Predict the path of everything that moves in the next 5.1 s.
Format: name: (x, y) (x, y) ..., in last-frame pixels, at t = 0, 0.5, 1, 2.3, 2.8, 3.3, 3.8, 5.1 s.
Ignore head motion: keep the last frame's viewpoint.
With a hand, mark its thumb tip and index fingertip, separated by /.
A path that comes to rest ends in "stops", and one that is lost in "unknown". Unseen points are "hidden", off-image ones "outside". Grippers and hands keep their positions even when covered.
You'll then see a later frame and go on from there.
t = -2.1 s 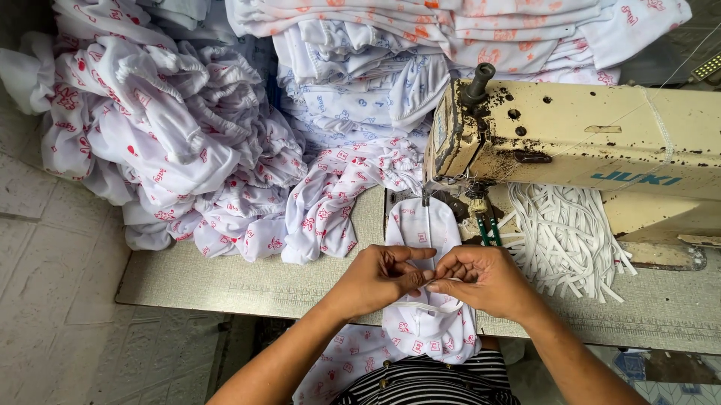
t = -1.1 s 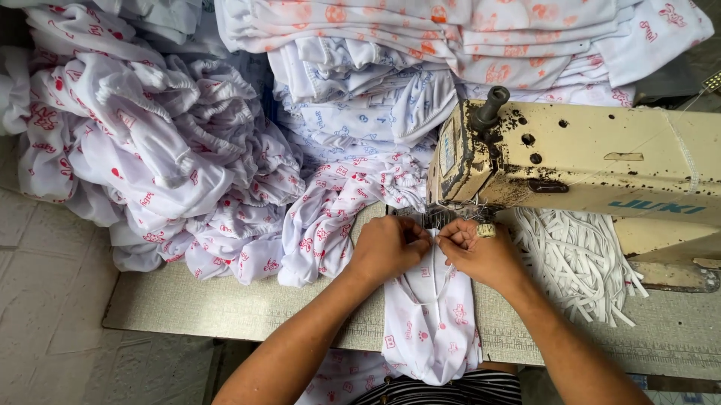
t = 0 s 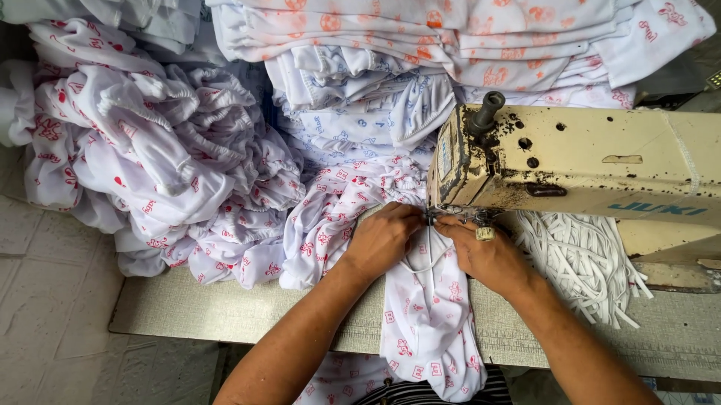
white baby pants with red print: (428, 309) (440, 315) (440, 318) (382, 309) (394, 342) (401, 349) (400, 343) (356, 295)
green thread snips: (510, 293) (510, 293) (510, 293) (496, 239) (515, 291) (446, 262) (558, 263) (558, 263)
left hand: (413, 230)/(419, 228) (466, 260)/(439, 211) (459, 263)/(447, 219) (418, 257)/(435, 234) (414, 254)/(420, 242) (419, 285)/(423, 273) (418, 308)/(407, 301) (442, 400)/(436, 373)
right hand: (456, 237)/(442, 234) (713, 256)/(720, 250) (656, 256)/(669, 263) (484, 241)/(504, 247) (506, 293)/(512, 270) (443, 270)/(440, 251) (418, 323)/(430, 274) (450, 344)/(443, 324)

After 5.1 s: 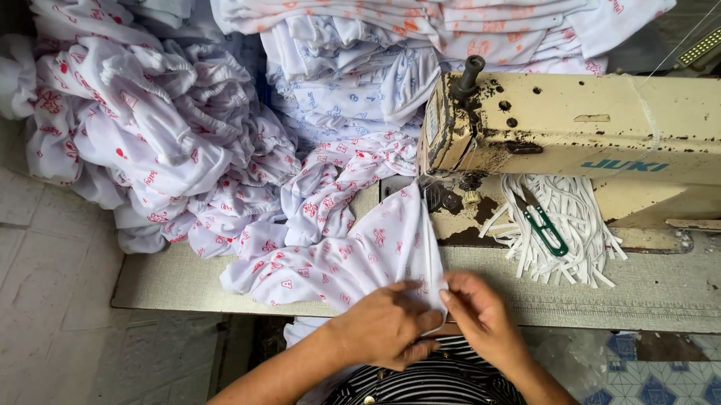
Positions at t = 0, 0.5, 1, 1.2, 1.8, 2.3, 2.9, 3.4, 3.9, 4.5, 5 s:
white baby pants with red print: (355, 259) (339, 256) (326, 241) (323, 231) (343, 232) (363, 259) (345, 252) (329, 224) (342, 213) (364, 256) (352, 241)
left hand: (438, 347)/(432, 326) (434, 293)/(386, 299) (411, 235)/(424, 220) (405, 215)/(416, 202) (449, 308)/(444, 290) (430, 353)/(442, 317) (421, 262)/(410, 264) (405, 220)/(419, 209) (400, 266)/(404, 253) (433, 347)/(436, 316) (436, 280)/(385, 301)
right hand: (444, 301)/(438, 283) (431, 320)/(425, 306) (434, 282)/(423, 274) (432, 247)/(420, 243) (414, 310)/(414, 297) (441, 305)/(439, 282) (432, 319)/(421, 308) (433, 254)/(421, 252) (424, 257)/(419, 241) (445, 303)/(437, 285) (429, 322)/(419, 308)

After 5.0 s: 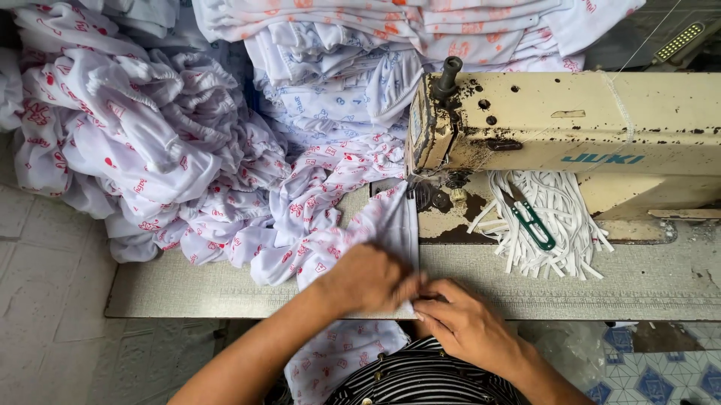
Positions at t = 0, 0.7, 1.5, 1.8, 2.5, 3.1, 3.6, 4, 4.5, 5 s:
white baby pants with red print: (344, 242) (314, 223) (340, 247) (328, 231) (338, 246) (327, 199) (334, 204) stops
white baby pants with red print: (338, 354) (338, 354) (338, 354) (338, 354) (338, 354) (338, 354) (338, 354) (340, 370) (339, 374) (303, 392)
left hand: (428, 278)/(378, 300) (387, 225)/(384, 218) (404, 262)/(424, 244) (405, 235)/(417, 216) (399, 258)/(403, 246) (395, 209)/(405, 197) (369, 332)/(368, 324) (377, 327)/(364, 323) (371, 318)/(367, 323) (347, 397)/(352, 397)
right hand: (422, 320)/(412, 307) (425, 236)/(411, 231) (419, 324)/(411, 315) (418, 277)/(407, 270) (420, 313)/(409, 302) (415, 239)/(403, 232) outside/(388, 396) (381, 323)/(376, 308) (361, 342)/(367, 324) (343, 372)/(325, 349)

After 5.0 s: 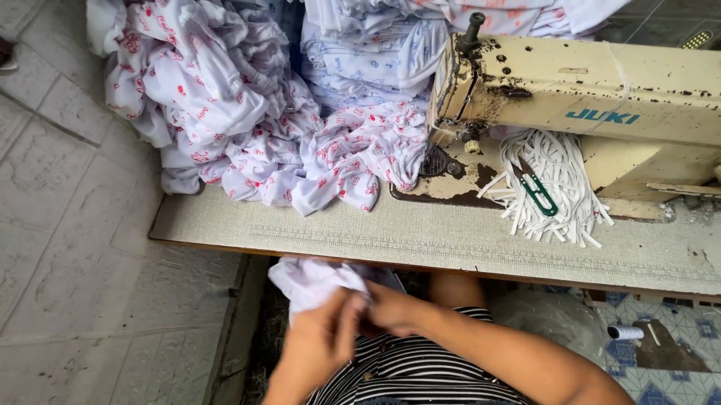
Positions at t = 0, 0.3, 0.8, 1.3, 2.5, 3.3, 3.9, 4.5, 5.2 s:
white baby pants with red print: (321, 287) (342, 305) (354, 295) (389, 295) (434, 240) (432, 231) stops
white elastic strip: hidden hidden hidden hidden hidden hidden (572, 164) (415, 216) (410, 226)
left hand: (357, 307)/(361, 310) (414, 346)/(418, 343) (342, 309)/(362, 258) (350, 278)/(368, 233) (409, 158)/(409, 152) (406, 157)/(406, 148) (372, 200)/(381, 191) (346, 212)/(355, 212) (329, 184)/(339, 193)
right hand: (349, 313)/(334, 293) (347, 317)/(330, 300) (405, 326)/(390, 319) (429, 320)/(414, 313) (442, 156)/(458, 178) (570, 162)/(572, 167) (574, 153)/(573, 154) (486, 226)/(476, 218) (531, 202)/(525, 198)

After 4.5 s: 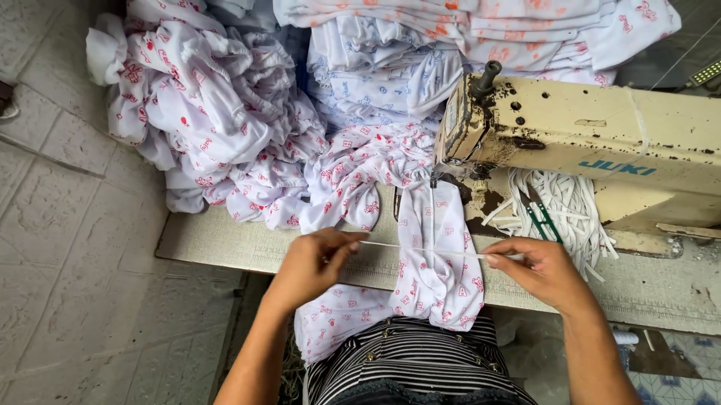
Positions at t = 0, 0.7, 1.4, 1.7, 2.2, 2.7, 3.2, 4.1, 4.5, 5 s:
white baby pants with red print: (437, 256) (437, 256) (437, 256) (437, 256) (437, 255) (438, 256) (436, 253) (443, 259) (430, 256) (397, 250)
green thread snips: (540, 216) (540, 216) (540, 216) (540, 216) (540, 216) (540, 216) (540, 216) (540, 216) (532, 210) (508, 189)
white elastic strip: (422, 250) (416, 257) (429, 254) (437, 204) (438, 195) (437, 197) (432, 219) hidden hidden hidden
left hand: (354, 247)/(363, 246) (337, 211)/(347, 220) (433, 249)/(440, 231) (430, 201)/(437, 198) (428, 198)/(428, 193) (416, 200)/(427, 198) (418, 186)/(426, 186) (467, 211)/(451, 174) (448, 205)/(452, 182) (426, 193)/(435, 188)
right hand: (493, 260)/(484, 252) (540, 238)/(534, 233) (440, 257)/(436, 250) (447, 208)/(444, 205) (443, 196)/(446, 198) (460, 202)/(448, 205) (454, 184)/(440, 181) (658, 234)/(658, 227) (523, 215)/(534, 197) (499, 190)/(514, 185)

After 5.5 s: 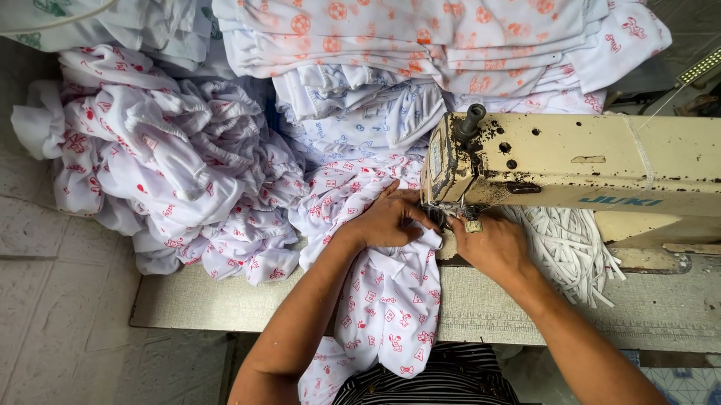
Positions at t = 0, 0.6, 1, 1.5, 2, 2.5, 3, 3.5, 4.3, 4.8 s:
white baby pants with red print: (390, 298) (398, 281) (342, 285) (365, 293) (347, 289) (341, 263) (347, 250) (357, 269) (335, 268) (340, 252)
green thread snips: (442, 220) (536, 240) stops
left hand: (422, 238)/(436, 230) (381, 333)/(371, 281) (420, 265)/(416, 250) (414, 374)/(439, 336) (411, 277)/(428, 257) (409, 246)/(423, 234) (401, 276)/(400, 264) (431, 325)/(407, 329) (405, 273)/(432, 260) (389, 214)/(388, 211)
right hand: (459, 220)/(476, 236) (444, 276)/(445, 257) (403, 345)/(414, 334) (442, 326)/(449, 277) (426, 344)/(418, 330) (435, 285)/(419, 281) (420, 274)/(416, 246) (449, 319)/(438, 322) (426, 328)/(418, 320) (429, 254)/(419, 252)

